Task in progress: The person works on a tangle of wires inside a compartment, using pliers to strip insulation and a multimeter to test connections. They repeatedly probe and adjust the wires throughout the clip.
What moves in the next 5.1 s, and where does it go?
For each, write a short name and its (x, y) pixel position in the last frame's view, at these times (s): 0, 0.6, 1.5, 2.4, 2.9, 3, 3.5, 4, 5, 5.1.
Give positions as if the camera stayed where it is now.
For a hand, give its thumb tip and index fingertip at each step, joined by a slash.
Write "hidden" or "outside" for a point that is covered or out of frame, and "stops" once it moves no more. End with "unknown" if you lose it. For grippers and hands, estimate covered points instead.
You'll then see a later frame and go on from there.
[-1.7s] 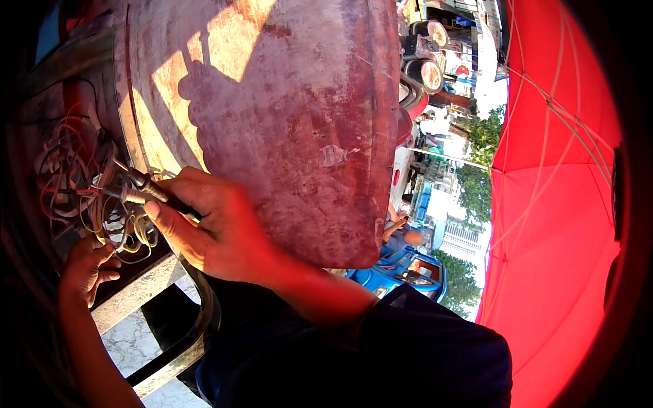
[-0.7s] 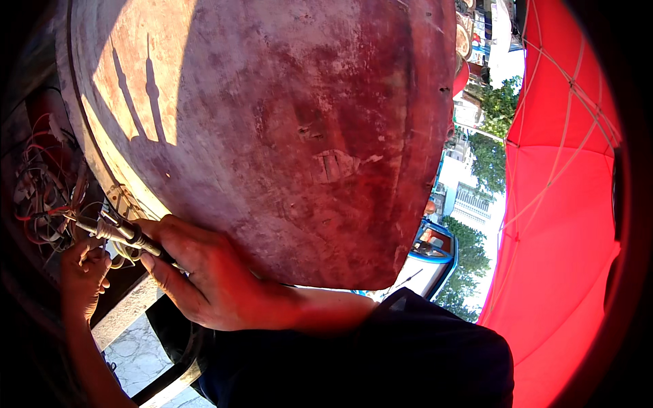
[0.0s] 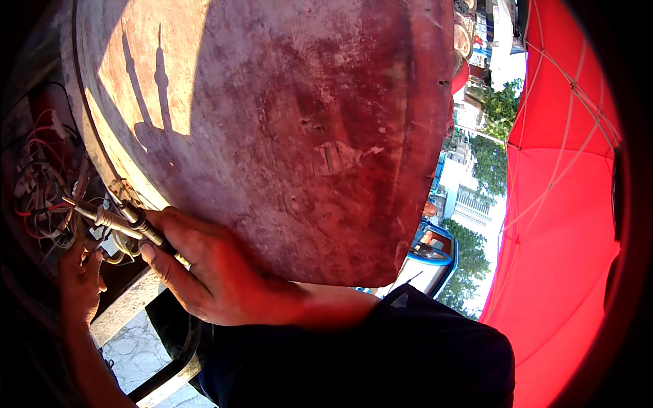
pair of multimeter test probes: (131, 223) (120, 228) (104, 222) (95, 255) (98, 238) (98, 236) (99, 236) (104, 233) (91, 241) (65, 248)
left hand: (97, 255)/(98, 249) (99, 245)/(100, 244) (83, 242)/(87, 235) (88, 245)/(88, 238) (85, 247)/(86, 246) (91, 253)/(89, 250) (98, 259)/(96, 249) (102, 259)/(99, 250) (102, 264)/(100, 251) (94, 267)/(89, 251)
right hand: (152, 250)/(139, 217) (136, 256)/(125, 221) (118, 243)/(114, 224) (104, 261)/(105, 250) (106, 248)/(107, 241) (108, 246)/(109, 240) (110, 251)/(106, 242) (105, 245)/(110, 244) (94, 254)/(95, 240) (74, 258)/(68, 235)

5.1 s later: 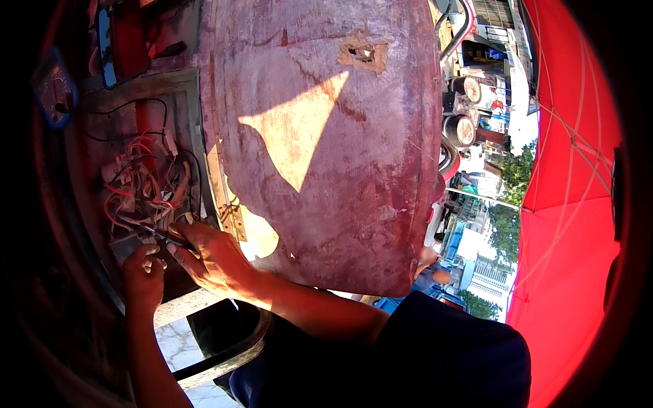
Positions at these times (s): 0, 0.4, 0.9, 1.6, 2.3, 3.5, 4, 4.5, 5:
pair of multimeter test probes: (168, 237) (150, 206) (172, 206) (165, 200) (158, 189) (197, 129) (137, 160) (145, 167) (163, 140)
tangle of colored wires: (147, 191) (148, 188) (149, 194) (149, 195) (151, 207) (157, 204) (154, 203) (156, 201) (162, 201)
left hand: (163, 263)/(161, 250) (128, 249)/(115, 233) (109, 226)/(107, 222) (101, 226)/(100, 224) (104, 227)/(102, 214) (140, 239)/(137, 221) (152, 227)/(152, 213) (116, 214)/(119, 208) (123, 223)/(131, 223)
right hand: (177, 246)/(174, 228) (156, 217)/(156, 213) (172, 212)/(169, 215) (165, 207)/(166, 211) (161, 199)/(155, 188) (191, 133)/(196, 146) (139, 171)/(140, 168) (151, 183)/(143, 172) (156, 155)/(152, 154)

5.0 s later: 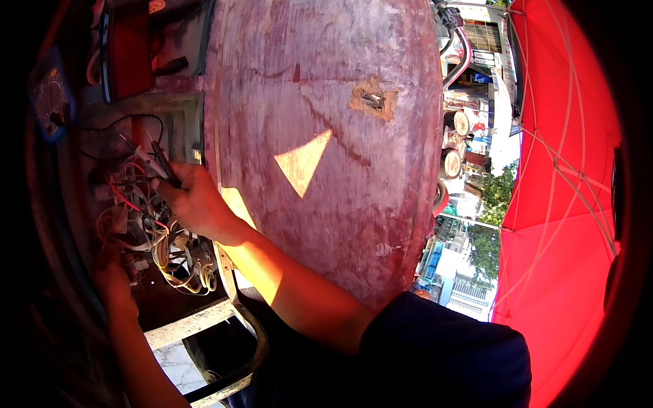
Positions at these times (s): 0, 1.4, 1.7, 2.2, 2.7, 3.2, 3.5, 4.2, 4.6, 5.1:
pair of multimeter test probes: (160, 166) (134, 154) (193, 137) (208, 146) (186, 159) (407, 124) (546, 109) (148, 6) (106, 179) (127, 207)
left hand: (114, 245)/(123, 246) (140, 247)/(141, 251) (153, 263)/(152, 261) (130, 254)/(130, 254) (147, 267)/(141, 252) (143, 270)/(139, 265) (152, 263)/(145, 258) (150, 256)/(150, 257) (144, 259)/(144, 261) (147, 253)/(148, 255)
right hand: (154, 182)/(148, 180) (146, 175)/(139, 166) (200, 160)/(201, 159) (207, 166)/(204, 165) (192, 176)/(190, 174) (371, 94)/(322, 77) (578, 115)/(540, 79) (136, 3)/(204, 2) (121, 184)/(134, 167) (150, 222)/(146, 217)

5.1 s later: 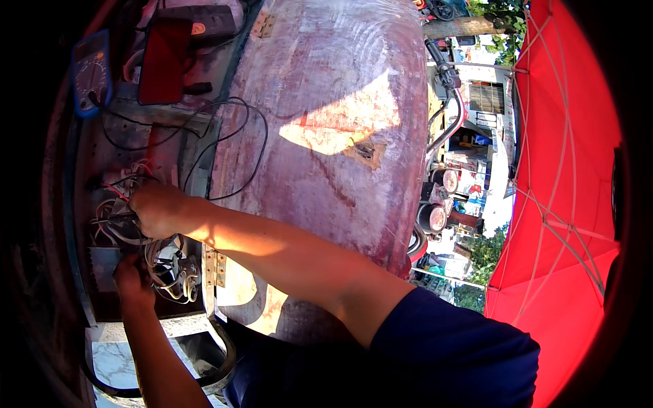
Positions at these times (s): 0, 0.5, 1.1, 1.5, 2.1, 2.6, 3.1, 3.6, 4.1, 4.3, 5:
pair of multimeter test probes: (129, 203) (129, 220) (132, 215) (124, 180) (135, 120) (132, 147) (133, 209) (134, 233) (146, 221) (139, 212) (130, 202)
left hand: (135, 253)/(136, 255) (140, 252)/(137, 244) (129, 250)/(132, 247) (124, 248)/(127, 248) (121, 252)/(124, 259) (134, 255)/(135, 256) (137, 249)/(137, 256) (137, 251)/(136, 261) (132, 252)/(133, 252) (128, 252)/(130, 253) (114, 250)/(120, 251)
right hand: (146, 223)/(144, 217) (148, 228)/(143, 220) (147, 224)/(142, 216) (131, 191)/(127, 185) (137, 136)/(145, 143) (132, 168)/(139, 165) (146, 219)/(153, 215) (151, 241)/(156, 231) (171, 229)/(170, 224) (164, 223)/(164, 218) (150, 217)/(149, 209)

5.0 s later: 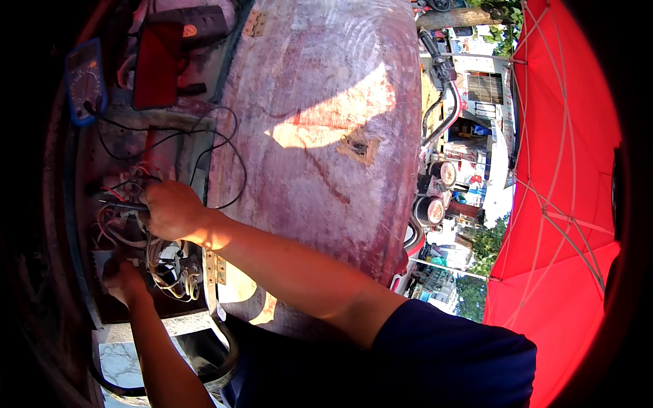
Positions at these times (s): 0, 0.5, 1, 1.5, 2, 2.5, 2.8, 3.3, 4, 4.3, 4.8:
pair of multimeter test probes: (132, 206) (102, 188) (101, 190) (104, 181) (99, 186) (101, 194) (117, 180) (128, 168) (135, 156) (129, 193) (130, 223)
left hand: (118, 253)/(124, 253) (119, 237)/(109, 220) (128, 251)/(114, 228) (123, 247)/(112, 228) (123, 247)/(113, 224) (125, 248)/(114, 231) (114, 254)/(112, 251) (122, 244)/(122, 245) (125, 247)/(118, 235) (125, 245)/(118, 234) (119, 241)/(122, 239)
right hand: (152, 220)/(151, 212) (119, 204)/(112, 187) (120, 195)/(115, 186) (122, 189)/(117, 183) (119, 198)/(114, 191) (120, 202)/(115, 194) (123, 192)/(122, 184) (136, 181)/(137, 174) (133, 172)/(131, 161) (135, 205)/(130, 188) (137, 234)/(130, 221)

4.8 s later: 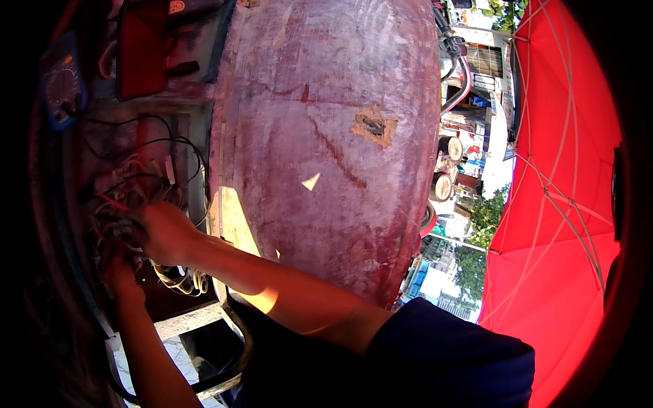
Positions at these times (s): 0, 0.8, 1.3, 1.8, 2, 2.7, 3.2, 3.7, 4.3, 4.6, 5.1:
pair of multimeter test probes: (129, 222) (132, 222) (119, 220) (118, 220) (118, 220) (117, 220) (117, 220) (119, 221) (114, 218) (121, 224) (115, 224)
left hand: (120, 239)/(122, 236) (114, 237)/(117, 232) (118, 234)/(120, 228) (120, 237)/(120, 230) (120, 236)/(121, 230) (120, 235)/(123, 233) (122, 236)/(124, 234) (121, 242)/(124, 234) (119, 230)/(113, 223) stops
right hand: (137, 234)/(128, 219) (139, 230)/(137, 219) (131, 235)/(119, 213) (132, 237)/(117, 210) (131, 237)/(117, 212) (134, 239)/(121, 212) (137, 242)/(126, 218) (135, 242)/(129, 218) (132, 234)/(115, 206) (130, 236)/(116, 207) (134, 243)/(127, 226)

